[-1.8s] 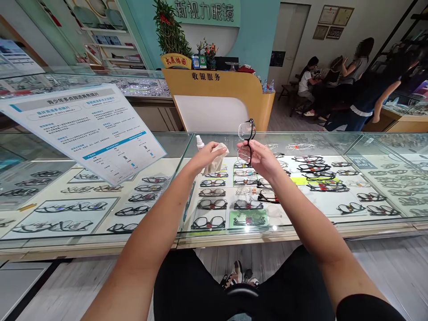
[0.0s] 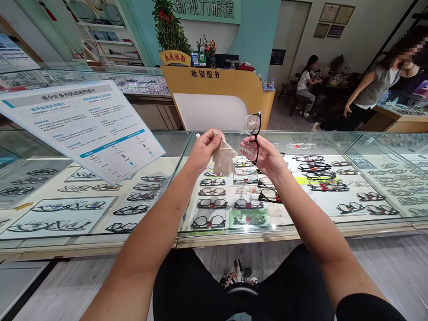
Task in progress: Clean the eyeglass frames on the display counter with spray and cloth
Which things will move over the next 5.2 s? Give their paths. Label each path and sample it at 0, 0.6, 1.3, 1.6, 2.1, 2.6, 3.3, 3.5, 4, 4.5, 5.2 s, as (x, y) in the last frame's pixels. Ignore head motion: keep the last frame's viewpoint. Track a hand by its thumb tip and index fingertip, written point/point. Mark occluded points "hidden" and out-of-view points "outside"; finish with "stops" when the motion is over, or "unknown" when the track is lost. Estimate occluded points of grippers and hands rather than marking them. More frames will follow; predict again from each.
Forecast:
black-rimmed eyeglasses: (253, 136) (245, 143) (240, 149) (240, 150) (252, 140) (259, 134) (253, 137) (252, 138) (249, 142) stops
beige cleaning cloth: (223, 157) (227, 159) (226, 160) (228, 161) (233, 161) (240, 158) (228, 160) (226, 161) (222, 156) (225, 158) (225, 162)
left hand: (225, 134)/(222, 140) (229, 138)/(225, 140) (232, 138)/(228, 143) (233, 139)/(227, 144) (232, 140)/(228, 145) (232, 151)/(229, 150) (223, 148)/(224, 144) (225, 148)/(224, 148) (222, 144)/(218, 151) (222, 144)/(218, 150) (222, 149)/(218, 150)
right hand: (253, 134)/(251, 141) (246, 142)/(244, 149) (243, 149)/(242, 155) (243, 148)/(241, 154) (252, 138)/(250, 145) (260, 132)/(260, 137) (253, 135)/(253, 141) (252, 136)/(250, 141) (250, 137)/(251, 143) (246, 141)/(245, 145) (248, 140)/(246, 144)

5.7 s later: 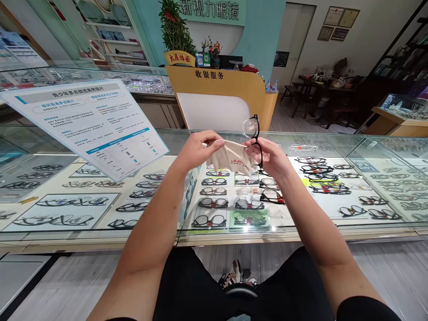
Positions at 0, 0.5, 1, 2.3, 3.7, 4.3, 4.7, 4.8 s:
black-rimmed eyeglasses: (254, 140) (254, 141) (248, 143) (258, 139) (272, 134) stops
beige cleaning cloth: (231, 157) (235, 162) (231, 173) (220, 155) (233, 153) (232, 151) (235, 152) (236, 152)
left hand: (227, 142)/(222, 148) (235, 151)/(226, 156) (238, 166)/(218, 167) (219, 134)/(218, 141) (228, 141)/(233, 140) (225, 136)/(228, 136) (225, 139)/(232, 139) (226, 139)/(231, 139)
right hand: (254, 138)/(253, 142) (255, 138)/(251, 143) (251, 145)/(247, 148) (259, 137)/(257, 141) (277, 130)/(273, 139) (275, 131)/(272, 139) (276, 132)/(275, 138) (278, 131)/(277, 137)

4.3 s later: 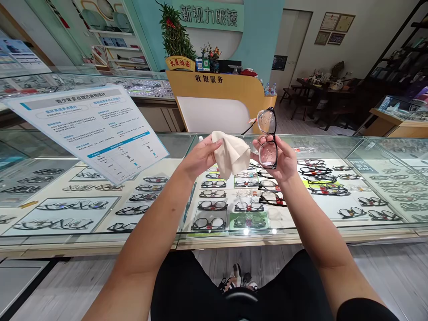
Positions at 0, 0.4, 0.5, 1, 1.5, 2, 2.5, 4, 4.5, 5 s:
black-rimmed eyeglasses: (268, 136) (269, 137) (271, 136) (266, 138) (266, 138) (265, 138) (264, 139) (262, 138) (265, 136) (242, 150)
left hand: (224, 139)/(227, 139) (224, 143)/(231, 142) (224, 142)/(230, 142) (225, 138)/(225, 140) (227, 139)/(224, 143) (225, 138)/(222, 141) (223, 137)/(224, 143) (229, 139)/(221, 140) (223, 134)/(214, 139) (225, 134)/(215, 144)
right hand: (272, 134)/(270, 142) (273, 135)/(272, 141) (275, 134)/(274, 140) (271, 135)/(269, 142) (268, 134)/(268, 142) (268, 135)/(268, 143) (268, 137)/(266, 145) (264, 136)/(262, 142) (266, 134)/(263, 139) (240, 152)/(240, 156)

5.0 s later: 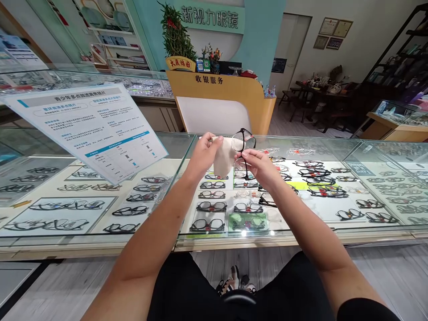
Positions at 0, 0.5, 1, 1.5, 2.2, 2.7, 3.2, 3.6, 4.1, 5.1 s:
black-rimmed eyeglasses: (243, 152) (238, 155) (238, 153) (241, 154) (242, 156) (240, 158) (250, 144) (248, 145) stops
beige cleaning cloth: (225, 156) (231, 154) (236, 148) (233, 152) (230, 156) (228, 160) (235, 165) (239, 170) stops
left hand: (225, 135)/(215, 144) (234, 140)/(222, 149) (241, 144)/(225, 140) (243, 150)/(237, 148) (237, 152)/(235, 151) (233, 138)/(234, 150) (239, 144)/(238, 159) (246, 149)/(244, 166) (251, 155)/(245, 161) (245, 147)/(244, 154)
right hand: (241, 153)/(240, 157) (234, 157)/(234, 161) (236, 156)/(234, 161) (238, 158)/(234, 162) (241, 158)/(241, 164) (239, 159)/(238, 165) (252, 145)/(250, 147) (250, 146)/(248, 150) stops

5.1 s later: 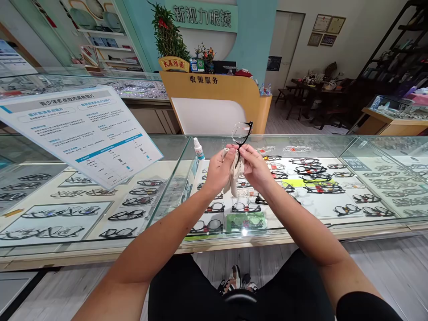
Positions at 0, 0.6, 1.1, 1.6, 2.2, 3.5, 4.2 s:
black-rimmed eyeglasses: (239, 147) (243, 146) (245, 144) (241, 147) (255, 137) (262, 87) (245, 64)
beige cleaning cloth: (234, 170) (235, 167) (238, 167) (233, 169) (224, 158) (208, 167) (208, 167)
left hand: (238, 147)/(239, 154) (247, 156)/(244, 149) (243, 154)/(244, 158) (234, 145)/(236, 157) (228, 154)/(225, 159) (252, 113)/(226, 52) (239, 84)/(198, 36)
right hand: (239, 147)/(240, 152) (242, 146)/(242, 150) (244, 144)/(242, 148) (242, 147)/(243, 152) (257, 134)/(256, 141) (279, 110)/(284, 63) (264, 92)/(286, 48)

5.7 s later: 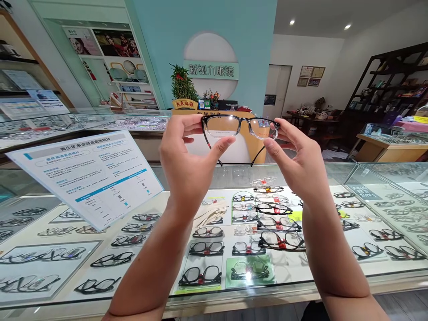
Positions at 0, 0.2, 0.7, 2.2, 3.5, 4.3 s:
left hand: (235, 140)/(206, 117) (236, 141)/(206, 114) (240, 145)/(207, 119) (239, 139)/(206, 107) (240, 140)/(198, 107) (242, 144)/(205, 107)
right hand: (265, 144)/(267, 118) (263, 143)/(265, 121) (260, 143)/(261, 121) (254, 145)/(269, 102) (256, 141)/(274, 99) (256, 140)/(275, 99)

